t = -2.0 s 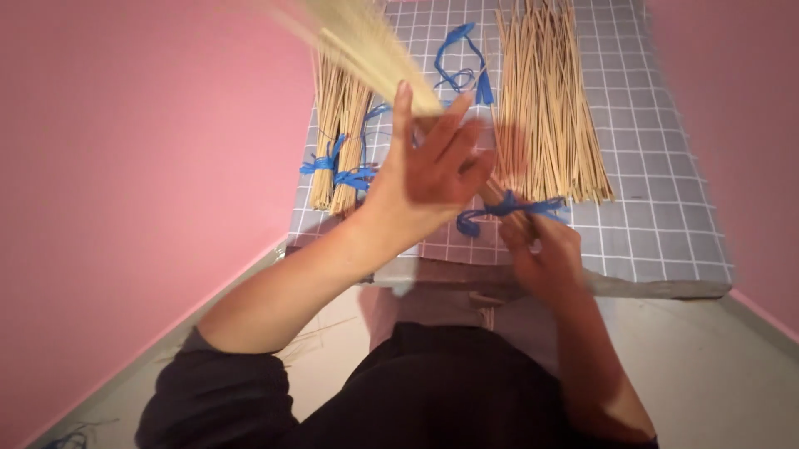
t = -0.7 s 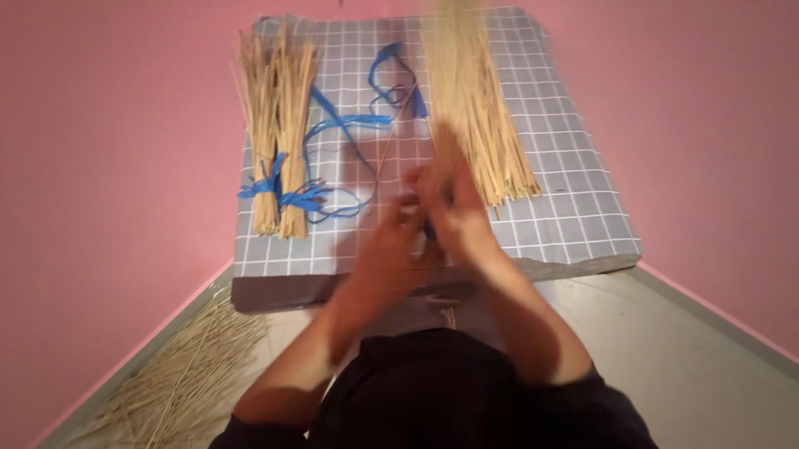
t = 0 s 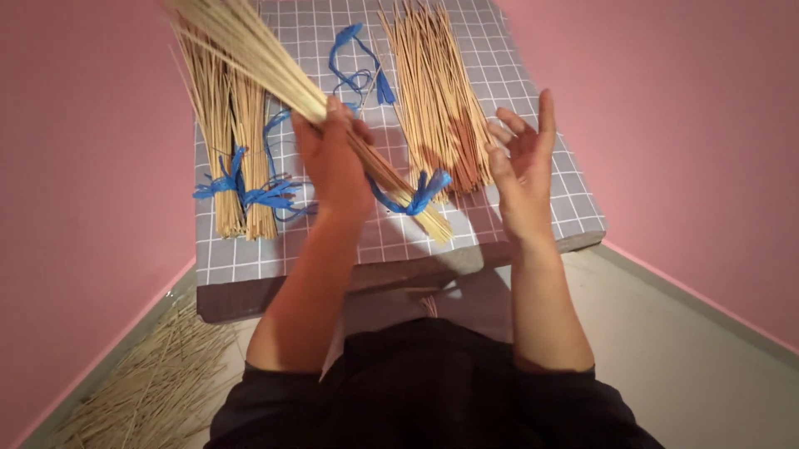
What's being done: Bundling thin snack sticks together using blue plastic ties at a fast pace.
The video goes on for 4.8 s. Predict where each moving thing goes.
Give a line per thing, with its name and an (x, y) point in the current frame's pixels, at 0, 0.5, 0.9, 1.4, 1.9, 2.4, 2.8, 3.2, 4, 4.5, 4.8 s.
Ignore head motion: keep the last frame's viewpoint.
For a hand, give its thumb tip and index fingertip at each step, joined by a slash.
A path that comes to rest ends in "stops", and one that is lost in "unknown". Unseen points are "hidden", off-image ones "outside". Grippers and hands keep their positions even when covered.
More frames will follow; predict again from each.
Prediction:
stick bundle tied with blue tie: (312, 106) (456, 119) (243, 123) (241, 115) (232, 124) stops
bunch of thin sticks: (452, 100) (452, 100) (452, 100) (452, 100) (452, 100) (452, 100) (452, 100) (476, 96) stops
single thin stick: (366, 132) (366, 132) (366, 132) (366, 132) (369, 108) (387, 105) hidden hidden (386, 95) stops
left hand: (342, 109)/(334, 102) (443, 217)/(437, 165) (272, 158)/(244, 126) (330, 165)/(275, 117) (368, 138)/(366, 136) (392, 131)/(387, 120) (446, 134)/(443, 113) (448, 147)/(461, 127) (442, 151)/(458, 126) (445, 150)/(449, 129) (441, 149)/(445, 133)
right hand: (470, 161)/(533, 100) (474, 174)/(470, 138) (451, 198)/(447, 179) (456, 202)/(452, 191) (455, 209)/(450, 198) (455, 209)/(449, 197) (472, 207)/(468, 194) (476, 124)/(496, 89) (466, 134)/(483, 89) (474, 135)/(489, 92) (470, 138)/(491, 92)

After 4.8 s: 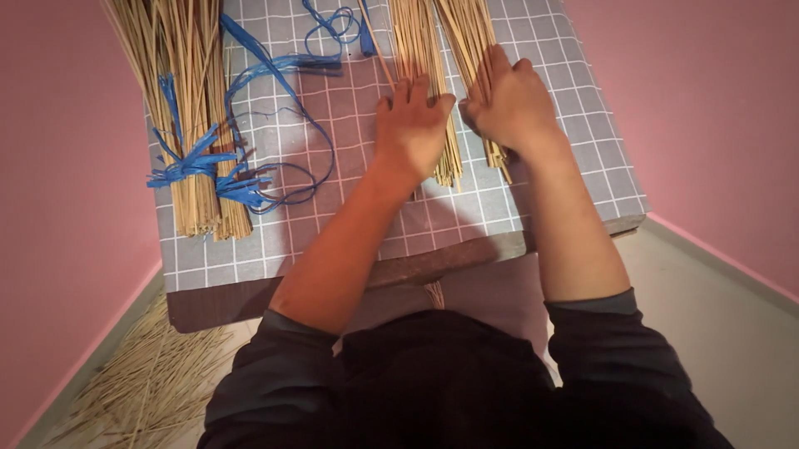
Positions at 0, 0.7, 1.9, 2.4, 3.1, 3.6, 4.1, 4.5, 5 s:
bunch of thin sticks: (474, 50) (470, 40) (578, 17) (563, 21) (537, 27) (507, 13) (534, 13) (524, 20) (441, 18)
left hand: (437, 121)/(442, 101) (434, 124)/(432, 106) (425, 121)/(433, 101) (422, 129)/(435, 96) (426, 113)/(440, 78) (555, 67)/outside (572, 49)/(568, 9) (557, 55)/(559, 30) (505, 12)/outside
right hand: (473, 105)/(498, 48) (474, 94)/(497, 64) (545, 28)/(555, 6) (512, 58)/(534, 29) (508, 68)/(519, 39) (503, 69)/(483, 46) (471, 101)/(474, 73) (473, 115)/(473, 49) (506, 117)/(482, 27)

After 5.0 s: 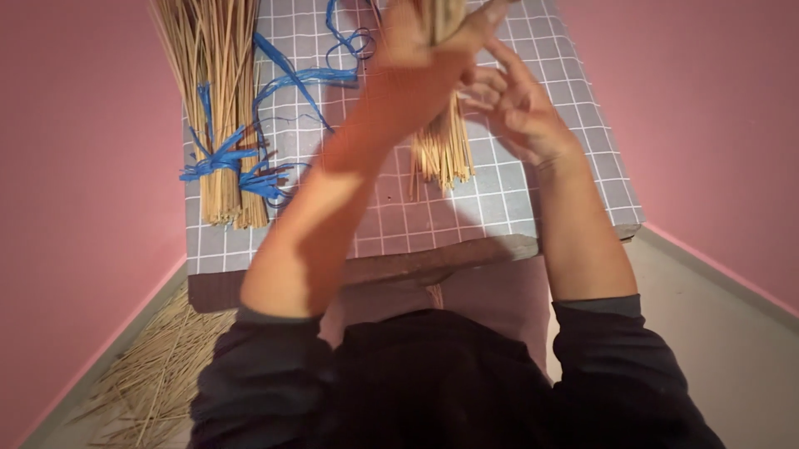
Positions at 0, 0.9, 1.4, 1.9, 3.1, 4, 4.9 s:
bunch of thin sticks: (444, 22) (417, 34) (404, 42) (406, 48) (404, 50) (403, 49) (459, 70)
left hand: (500, 16)/outside (443, 89)/(445, 76) (439, 86)/(440, 79) (442, 89)/(444, 86) (443, 87)/(444, 81) (440, 82)/(445, 79) (452, 93)/(444, 79)
right hand: (504, 117)/(484, 36) (388, 150)/(385, 106) (388, 156)/(388, 85) (388, 148)/(390, 84) (390, 149)/(386, 87) (389, 148)/(388, 98) (429, 201)/(426, 197)

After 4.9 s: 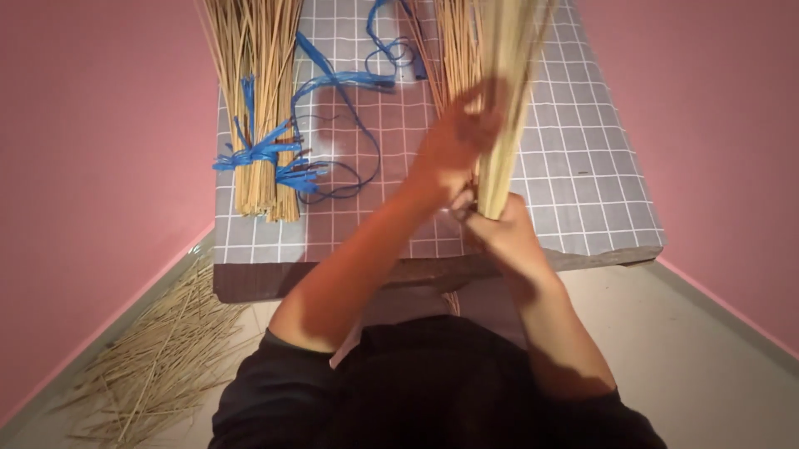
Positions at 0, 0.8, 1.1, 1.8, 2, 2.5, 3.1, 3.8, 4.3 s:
bunch of thin sticks: (509, 87) (561, 88) (588, 82) (564, 66) (422, 49) (282, 110) (273, 118) (317, 148) (362, 173)
blue plastic tie: (355, 115) (454, 104) (495, 186) (483, 182) (507, 173) (471, 205) (482, 195) (565, 185) (592, 113)
left hand: (508, 112)/(495, 96) (460, 112)/(456, 100) (479, 189)/(482, 169) (464, 171)/(465, 148) (531, 182)/(575, 162) (443, 108)/(432, 112) (423, 101)/(416, 100) (465, 157)/(487, 123) (468, 199)/(478, 189)
right hand: (463, 217)/(460, 212) (482, 216)/(478, 203) (508, 193)/(504, 178) (537, 183)/(538, 163) (533, 179)/(546, 162) (547, 132)/(571, 87) (480, 178)/(486, 156) (556, 111)/(563, 92) (592, 96)/(585, 84)

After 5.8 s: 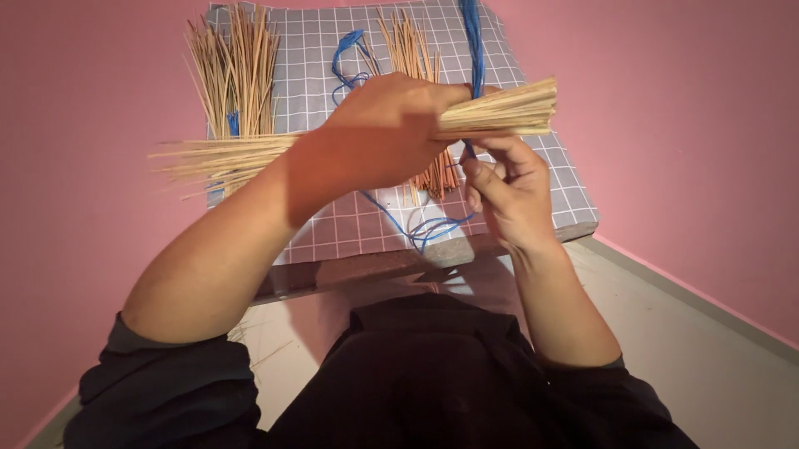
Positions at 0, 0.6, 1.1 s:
bunch of thin sticks: (356, 140) (325, 124) (274, 95)
blue plastic tie: (471, 152) (479, 171) (597, 168)
left hand: (448, 137)/(460, 125) (438, 89)/(472, 59) (450, 129)/(444, 117)
right hand: (471, 168)/(478, 141) (467, 191)/(461, 154) (622, 161)/(624, 143)

